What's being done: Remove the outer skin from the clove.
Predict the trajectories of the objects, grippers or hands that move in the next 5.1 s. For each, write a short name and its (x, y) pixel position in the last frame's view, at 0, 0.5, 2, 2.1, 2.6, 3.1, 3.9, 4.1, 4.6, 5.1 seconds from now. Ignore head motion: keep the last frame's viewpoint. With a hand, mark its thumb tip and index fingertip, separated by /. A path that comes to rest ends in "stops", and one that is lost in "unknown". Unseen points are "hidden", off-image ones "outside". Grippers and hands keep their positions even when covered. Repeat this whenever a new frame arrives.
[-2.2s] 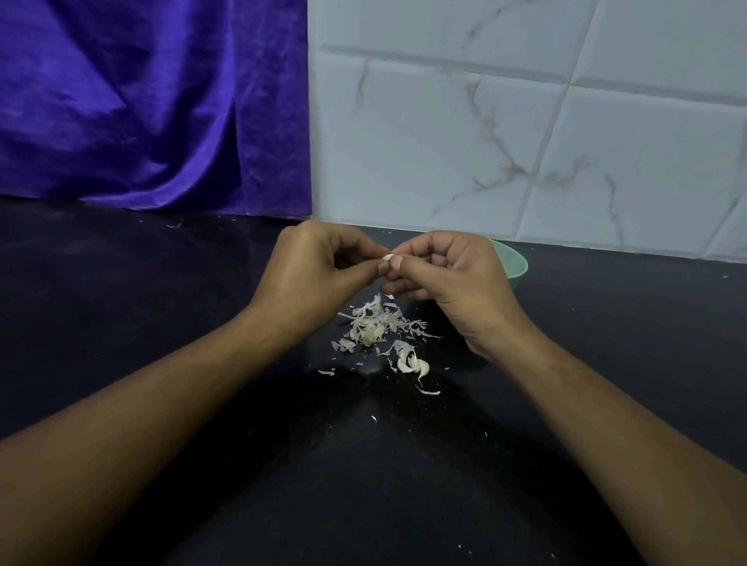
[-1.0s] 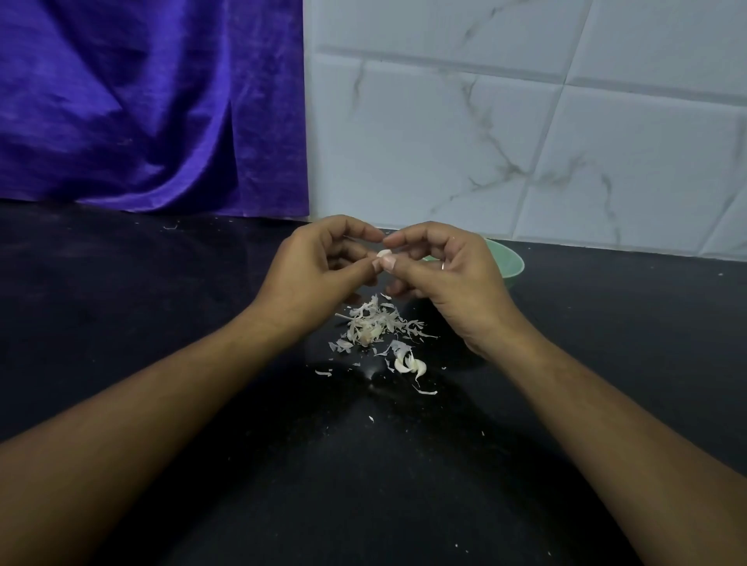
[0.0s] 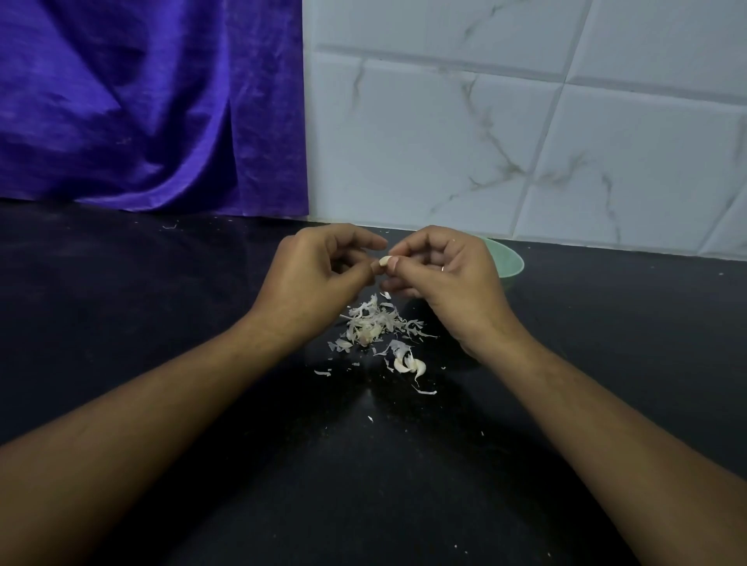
small garlic clove: (384, 260) (387, 255) (386, 268) (384, 268) (408, 231) (398, 251) (389, 259) (388, 258) (393, 247) (448, 216)
left hand: (376, 263)/(381, 244) (378, 257)/(378, 255) (376, 272)/(375, 278) (372, 273)/(375, 279) (363, 264)/(363, 276) (376, 262)/(363, 267) (380, 260)/(379, 265) (379, 259)/(378, 262) (373, 256)/(366, 268) (374, 268)/(366, 272)
right hand: (392, 263)/(394, 261) (392, 258)/(397, 253) (382, 277)/(389, 271) (381, 277)/(387, 270) (400, 246)/(409, 237) (393, 270)/(393, 252) (386, 268)/(386, 253) (387, 269)/(386, 255) (391, 261)/(391, 246) (452, 219)/(451, 209)

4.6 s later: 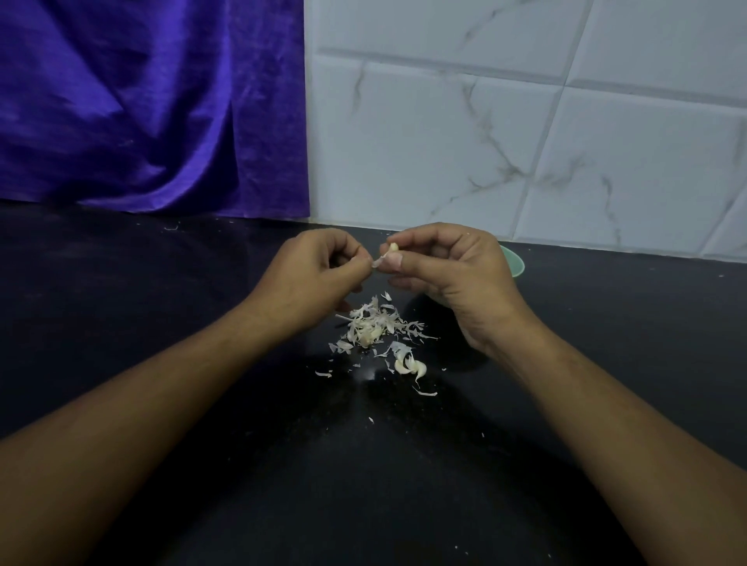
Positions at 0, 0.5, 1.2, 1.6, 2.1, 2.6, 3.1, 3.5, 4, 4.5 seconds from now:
small garlic clove: (393, 249) (449, 217) hidden hidden hidden hidden hidden hidden hidden hidden
curved garlic clove: (420, 369) (420, 369) (420, 369) (420, 369) (406, 336) (393, 307) (390, 272) (386, 278) (382, 278) (387, 270)
pale garlic clove: (402, 365) (402, 365) (402, 365) (402, 365) (395, 350) (390, 343) stops
left hand: (373, 257)/(367, 269) (375, 269)/(366, 273) (365, 271)/(369, 271) (366, 262)/(375, 265) (375, 283)/(379, 283) (380, 289)/(384, 295) (385, 277)/(374, 283) (381, 278)/(379, 271) (388, 282)/(389, 275) (387, 277)/(385, 267)
right hand: (392, 263)/(392, 247) (453, 221)/(452, 211) (475, 220)/(472, 217) (396, 299)/(397, 307) (407, 360)/(406, 348) (393, 315)/(393, 305) (395, 285)/(389, 274) (391, 280)/(391, 285) (395, 280)/(391, 284) (387, 276)/(391, 278)

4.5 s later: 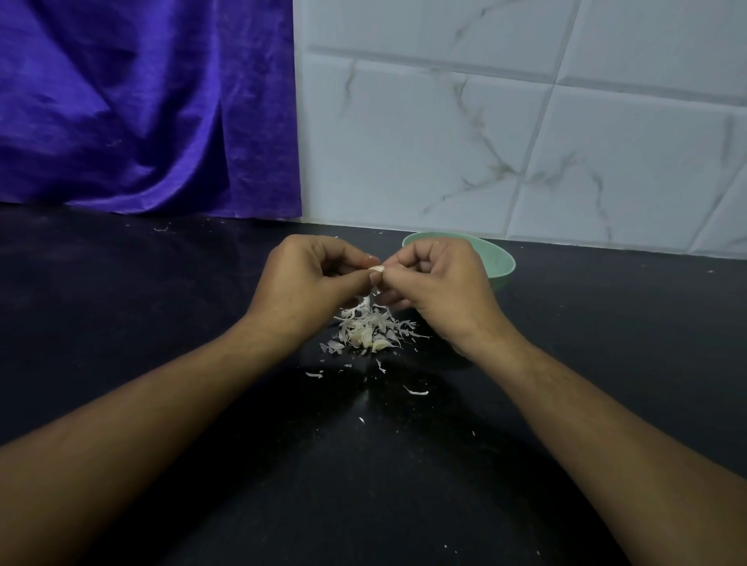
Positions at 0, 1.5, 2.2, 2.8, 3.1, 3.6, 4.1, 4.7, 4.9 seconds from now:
curved garlic clove: (377, 270) (358, 251) (374, 263) (383, 266) (380, 258) (377, 266) (379, 260) (383, 252) (379, 240)
left hand: (378, 276)/(375, 267) (361, 254)/(353, 254) (367, 261)/(364, 259) (375, 263)/(371, 257) (371, 253)/(372, 248) (377, 271)/(384, 253) (379, 263)/(382, 249) (382, 260)/(384, 248) (373, 249)/(378, 237)
right hand: (378, 275)/(381, 278) (380, 266)/(384, 270) (377, 270)/(372, 272) (383, 272)/(382, 277) (378, 265)/(376, 266) (383, 275)/(380, 276) (383, 267)/(377, 272) (388, 267)/(372, 262) (381, 277)/(380, 278)

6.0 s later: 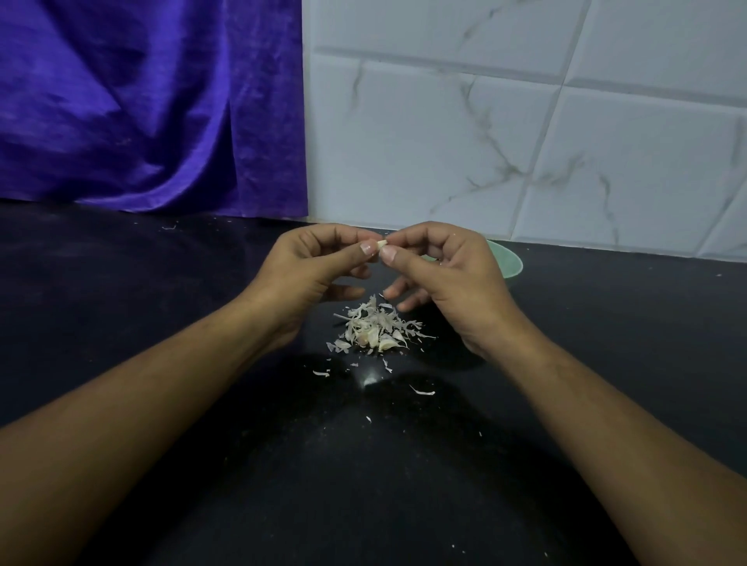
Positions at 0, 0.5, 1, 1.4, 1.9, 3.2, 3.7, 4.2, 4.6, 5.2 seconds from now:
curved garlic clove: (382, 244) (382, 247) (383, 256) (386, 254) (381, 261) (381, 248) (390, 247) (385, 258) (380, 260) (378, 259)
left hand: (374, 251)/(378, 246) (379, 255)/(376, 253) (379, 253)/(376, 257) (376, 255)/(380, 259) (373, 258)/(372, 266) (370, 256)/(368, 269) (362, 250)/(348, 274) (376, 250)/(368, 266) (370, 259)/(371, 272) (368, 260)/(367, 274)
right hand: (386, 253)/(387, 250) (386, 261)/(385, 251) (382, 267)/(384, 258) (387, 262)/(388, 254) (385, 266)/(381, 263) (382, 259)/(382, 254) (395, 255)/(389, 244) (387, 267)/(384, 256) (385, 269)/(379, 258) (381, 267)/(377, 259)

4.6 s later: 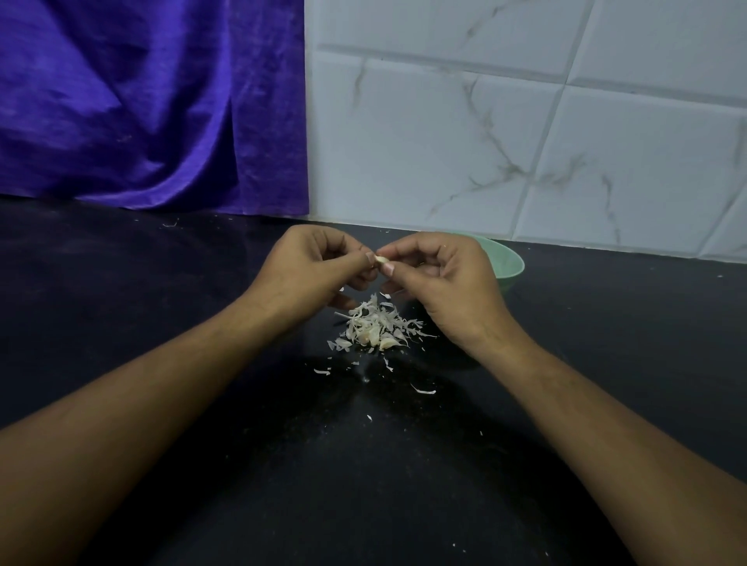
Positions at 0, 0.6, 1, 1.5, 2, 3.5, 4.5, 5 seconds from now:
curved garlic clove: (382, 259) (379, 258) (413, 223) (406, 234) (395, 242) (385, 255) stops
left hand: (372, 258)/(372, 271) (370, 259)/(369, 273) (362, 262)/(363, 275) (370, 256)/(351, 265) (370, 248)/(347, 272) (377, 252)/(376, 253) (379, 251)/(375, 263) (379, 254)/(379, 262)
right hand: (387, 268)/(381, 257) (383, 265)/(378, 257) (413, 230)/(406, 220) (410, 238)/(406, 229) (404, 246)/(404, 238) (387, 263)/(383, 256) stops

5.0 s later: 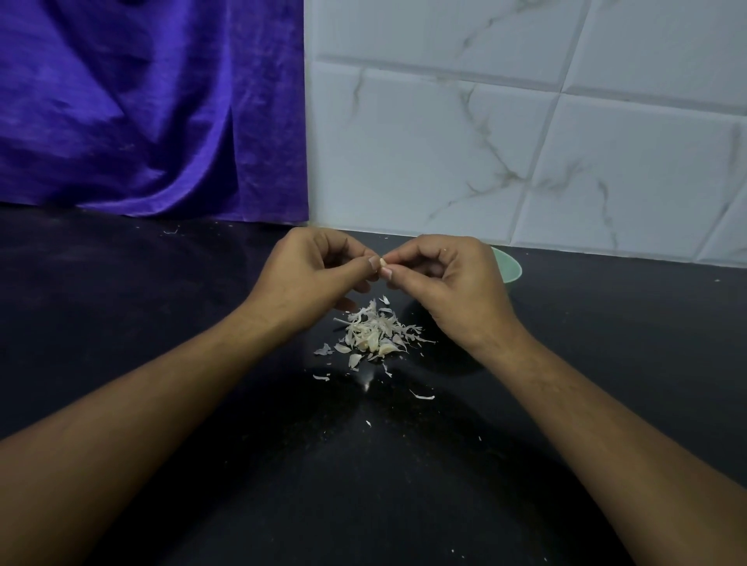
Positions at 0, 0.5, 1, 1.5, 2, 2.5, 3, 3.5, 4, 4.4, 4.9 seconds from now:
curved garlic clove: (383, 263) (379, 267) (382, 266) (385, 259) (382, 262) (383, 263) (434, 225) hidden hidden hidden hidden
pale garlic clove: (388, 348) (388, 348) (388, 348) (388, 348) (388, 348) (388, 348) (388, 348) (388, 348) (383, 349) (379, 349) (390, 284)
left hand: (378, 260)/(378, 268) (373, 263)/(372, 271) (377, 252)/(372, 272) (376, 258)/(377, 268) (375, 260)/(372, 274) (371, 259)/(372, 267) (361, 255)/(359, 273) (353, 271)/(361, 268) (345, 248)/(360, 255) (365, 269)/(366, 269) (381, 277)/(388, 267)
right hand: (386, 271)/(384, 264) (380, 275)/(381, 265) (383, 274)/(381, 264) (387, 268)/(386, 260) (385, 272)/(384, 262) (385, 267)/(382, 260) (445, 224)/(446, 215) (475, 226)/(469, 232) (379, 337)/(380, 325) (382, 354)/(379, 346) (386, 288)/(387, 279)

